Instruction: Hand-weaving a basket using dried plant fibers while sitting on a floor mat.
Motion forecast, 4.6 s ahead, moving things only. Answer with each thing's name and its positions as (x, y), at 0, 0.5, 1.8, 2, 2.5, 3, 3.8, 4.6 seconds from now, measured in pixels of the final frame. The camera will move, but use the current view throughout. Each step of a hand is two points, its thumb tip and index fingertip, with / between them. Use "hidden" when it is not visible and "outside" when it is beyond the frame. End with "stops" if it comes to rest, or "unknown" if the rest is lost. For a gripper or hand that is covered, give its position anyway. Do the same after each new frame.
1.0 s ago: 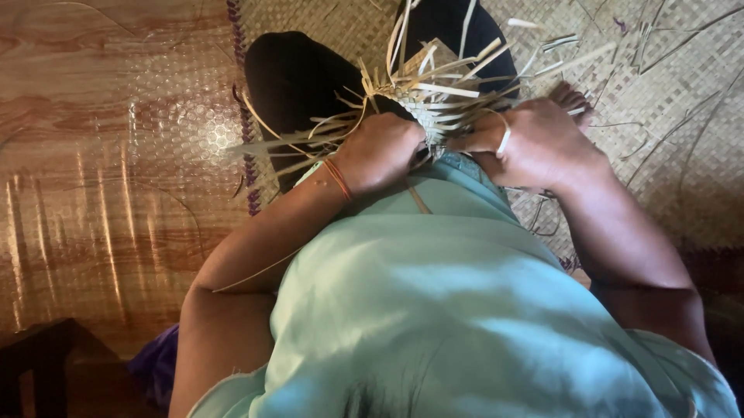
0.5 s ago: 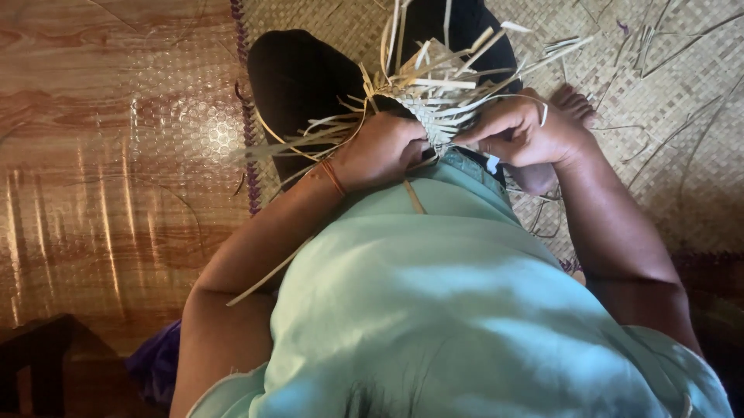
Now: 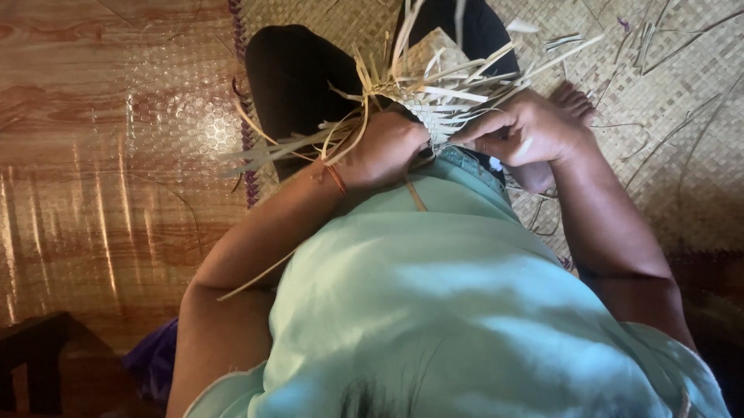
left hand: (421, 147)/(414, 153) (435, 143)/(433, 148) (440, 132)/(443, 138) (432, 134)/(438, 135) (432, 139)/(433, 139) (423, 136)/(426, 143) (425, 132)/(422, 134) (432, 155)/(424, 155)
right hand: (479, 148)/(469, 143) (478, 145)/(473, 137) (483, 147)/(479, 137) (473, 144)/(470, 132) (473, 144)/(469, 141) (471, 145)/(467, 139) (479, 139)/(453, 142) (472, 156)/(462, 151)

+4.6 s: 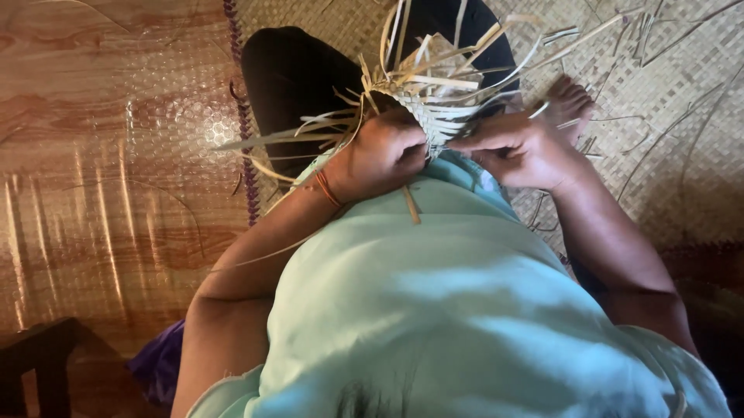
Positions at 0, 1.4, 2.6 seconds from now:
partly woven straw basket with loose fiber ends: (423, 102) (434, 80) (456, 83)
left hand: (426, 153)/(418, 153) (407, 80)/(406, 75) (448, 108)/(451, 109)
right hand: (467, 152)/(457, 148) (493, 102)/(491, 105) (475, 118)/(474, 107)

